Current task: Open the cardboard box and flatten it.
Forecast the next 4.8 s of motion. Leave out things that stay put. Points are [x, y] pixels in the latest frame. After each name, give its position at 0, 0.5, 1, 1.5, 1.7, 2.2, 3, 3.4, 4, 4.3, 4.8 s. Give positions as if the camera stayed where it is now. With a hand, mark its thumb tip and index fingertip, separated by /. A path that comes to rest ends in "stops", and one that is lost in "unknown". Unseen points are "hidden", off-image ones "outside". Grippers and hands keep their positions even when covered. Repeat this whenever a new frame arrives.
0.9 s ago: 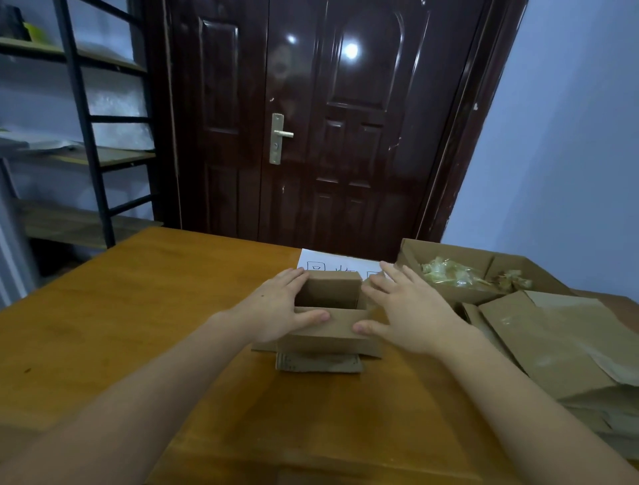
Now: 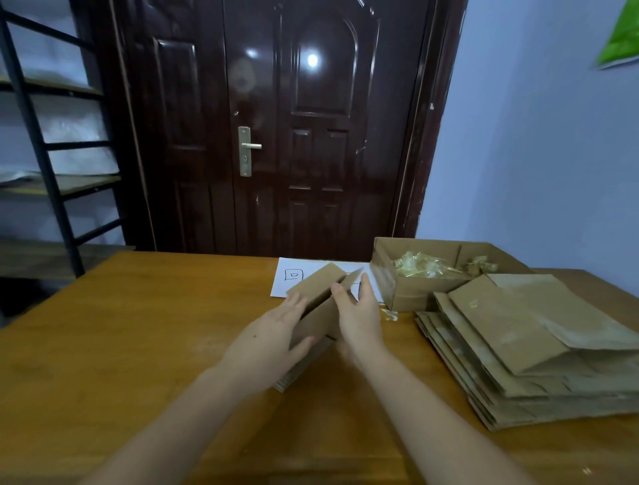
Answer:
small brown cardboard box: [318, 315] [326, 327] [315, 339] [322, 337] [327, 337] [321, 340] [320, 359] [314, 362] [316, 361] [319, 358] [311, 358]
left hand: [314, 333]/[308, 288] [340, 362]/[348, 347] [306, 316]/[276, 293] [307, 318]/[290, 316] [310, 321]/[303, 325] [301, 316]/[265, 298] [315, 353]/[288, 320] [314, 356]/[300, 324] [316, 356]/[300, 330] [321, 375]/[320, 357] [288, 355]/[281, 332]
right hand: [334, 282]/[360, 271] [338, 292]/[340, 284] [351, 293]/[347, 269] [362, 310]/[356, 274] [366, 307]/[361, 275] [341, 332]/[369, 278] [326, 359]/[341, 320] [326, 362]/[323, 334] [325, 359]/[324, 333] [327, 357]/[329, 334] [325, 367]/[337, 355]

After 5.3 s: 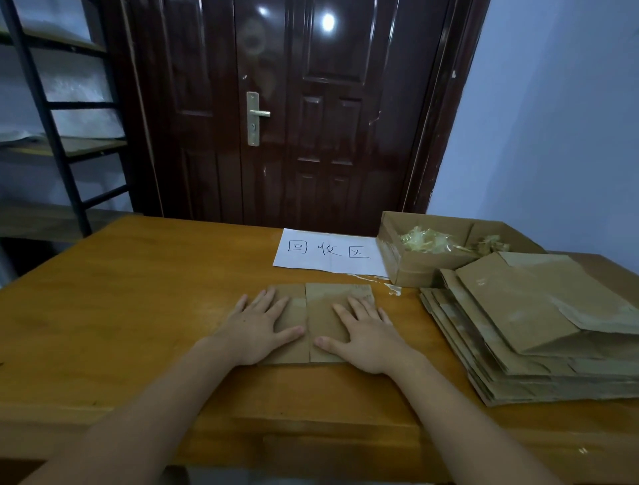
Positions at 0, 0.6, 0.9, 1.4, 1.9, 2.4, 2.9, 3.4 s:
small brown cardboard box: [315, 324] [321, 320] [322, 320] [367, 263] [539, 266] [543, 314] [530, 321] [523, 322]
left hand: [303, 326]/[287, 292] [306, 320]/[290, 302] [306, 333]/[287, 300] [353, 272]/[332, 229] [529, 271]/[483, 232] [524, 309]/[502, 279] [525, 311]/[487, 302] [560, 346]/[515, 296]
right hand: [318, 336]/[336, 300] [320, 331]/[348, 300] [357, 311]/[385, 282] [389, 261]/[424, 218] [559, 259]/[578, 222] [569, 314]/[582, 285] [562, 315]/[563, 307] [561, 317]/[553, 302]

